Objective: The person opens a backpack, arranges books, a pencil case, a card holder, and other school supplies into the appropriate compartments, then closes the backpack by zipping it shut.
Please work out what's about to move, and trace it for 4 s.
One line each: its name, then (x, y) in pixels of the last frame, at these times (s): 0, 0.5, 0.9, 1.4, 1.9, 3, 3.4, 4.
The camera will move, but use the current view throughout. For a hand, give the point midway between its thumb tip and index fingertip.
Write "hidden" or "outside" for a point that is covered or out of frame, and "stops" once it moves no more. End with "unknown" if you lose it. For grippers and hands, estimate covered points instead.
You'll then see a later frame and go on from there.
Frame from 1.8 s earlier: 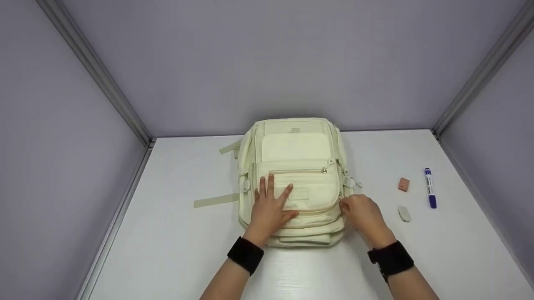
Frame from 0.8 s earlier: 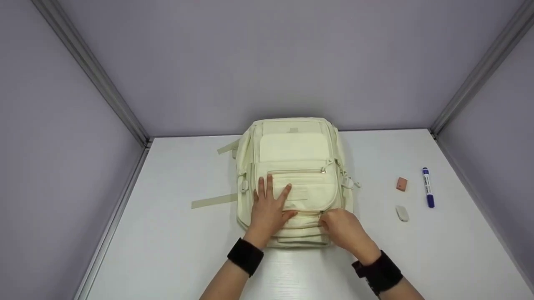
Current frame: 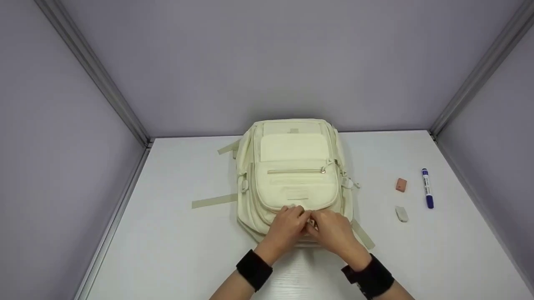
left hand: (309, 216) (307, 214) (309, 214) (297, 215) (273, 215) (251, 188) (250, 177) (251, 167)
right hand: (310, 222) (315, 213) (317, 206) (319, 207) (320, 206) (325, 207) stops

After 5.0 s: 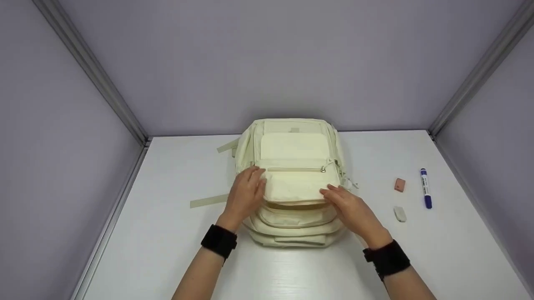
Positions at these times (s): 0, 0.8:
left hand: (265, 173) (275, 185)

